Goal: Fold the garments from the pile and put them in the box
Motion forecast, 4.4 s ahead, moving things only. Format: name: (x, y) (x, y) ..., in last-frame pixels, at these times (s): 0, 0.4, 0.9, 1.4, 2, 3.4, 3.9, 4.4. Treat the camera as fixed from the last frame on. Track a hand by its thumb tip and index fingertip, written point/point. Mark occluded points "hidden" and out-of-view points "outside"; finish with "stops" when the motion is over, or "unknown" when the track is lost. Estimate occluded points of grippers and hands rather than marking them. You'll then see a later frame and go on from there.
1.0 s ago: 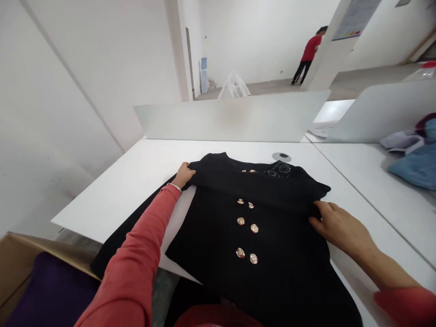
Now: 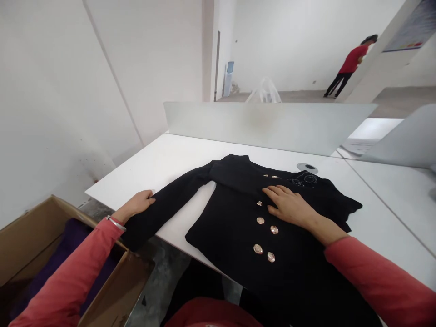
black top with gold buttons: (269, 227) (269, 230) (269, 231) (267, 230) (263, 230) (267, 228) (260, 232) (263, 233)
left hand: (155, 200)/(150, 202) (153, 198)/(150, 200) (151, 197)/(146, 200) (153, 174)/(155, 166) (170, 130)/(172, 126) (225, 169)/(221, 159) (221, 173)/(220, 169) (217, 176)/(221, 171)
right hand: (273, 205)/(265, 191) (310, 215)/(298, 207) (312, 220)/(309, 210) (257, 207)/(252, 190) (172, 123)/(170, 126) (351, 172)/(330, 181) (366, 209)/(375, 208) (378, 200)/(386, 204)

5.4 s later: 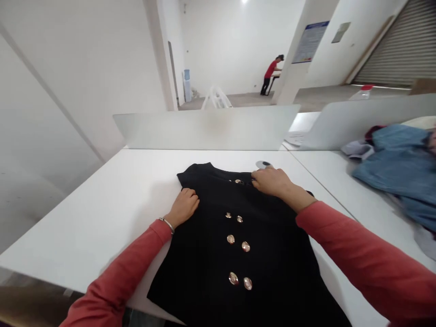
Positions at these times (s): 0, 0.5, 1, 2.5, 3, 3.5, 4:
black top with gold buttons: (240, 241) (227, 227) (228, 225) (232, 248) (232, 248) (235, 249) (237, 258)
left hand: (200, 199)/(198, 202) (199, 202)/(196, 206) (197, 202)/(195, 202) (185, 193)/(177, 185) (161, 232)/(163, 211) (160, 294)/(160, 273) outside/(139, 302)
right hand: (254, 180)/(253, 182) (178, 176)/(181, 177) (174, 172)/(176, 172) (267, 200)/(268, 193) outside/(404, 279) outside outside

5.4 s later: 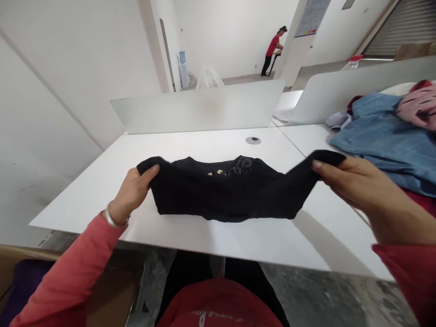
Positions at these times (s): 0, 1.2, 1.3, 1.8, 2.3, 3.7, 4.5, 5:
black top with gold buttons: (225, 193) (223, 195) (222, 193) (223, 191) (225, 195) (224, 186) (238, 191) (242, 194)
left hand: (159, 168)/(161, 175) (215, 180)/(213, 169) (215, 180)/(213, 173) (214, 172)/(211, 177) (213, 166)/(211, 168) (267, 206)/(265, 194) (272, 225)/(267, 209) (249, 225)/(244, 210)

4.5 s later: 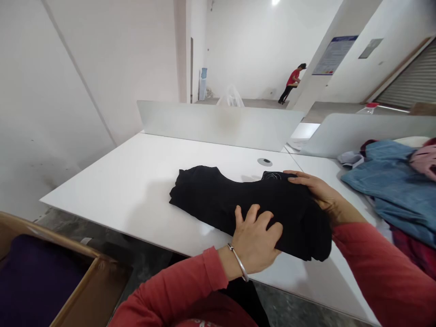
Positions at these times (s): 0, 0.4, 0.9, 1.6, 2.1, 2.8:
black top with gold buttons: (249, 207) (252, 210) (216, 183) (216, 188) (220, 188) (217, 195)
left hand: (283, 246)/(279, 230) (260, 242)/(254, 227) (198, 189)/(211, 189) (191, 189)/(200, 190) (200, 185)/(202, 176) (214, 202)/(215, 194)
right hand: (287, 181)/(282, 174) (298, 190)/(289, 182) (238, 154)/(239, 150) (194, 204)/(195, 193) (193, 207)/(196, 193) (208, 181)/(209, 175)

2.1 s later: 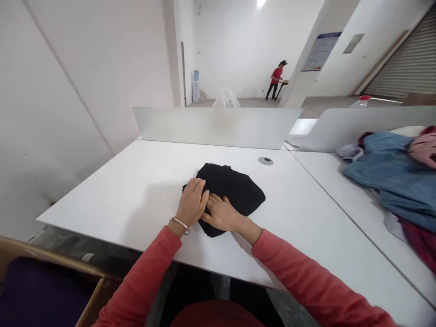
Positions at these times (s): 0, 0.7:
left hand: (206, 192)/(207, 182) (221, 208)/(221, 200)
right hand: (199, 215)/(200, 200) (212, 186)/(212, 179)

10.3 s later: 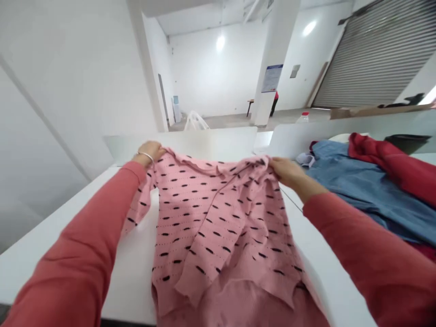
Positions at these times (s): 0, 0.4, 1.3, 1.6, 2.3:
left hand: (164, 150)/(158, 153) (178, 163)/(173, 165) (194, 184)/(194, 177) (192, 182)/(191, 181) (176, 245)/(179, 233)
right hand: (265, 153)/(263, 161) (251, 174)/(248, 177) (224, 178)/(228, 174) (234, 194)/(232, 187) (317, 256)/(313, 244)

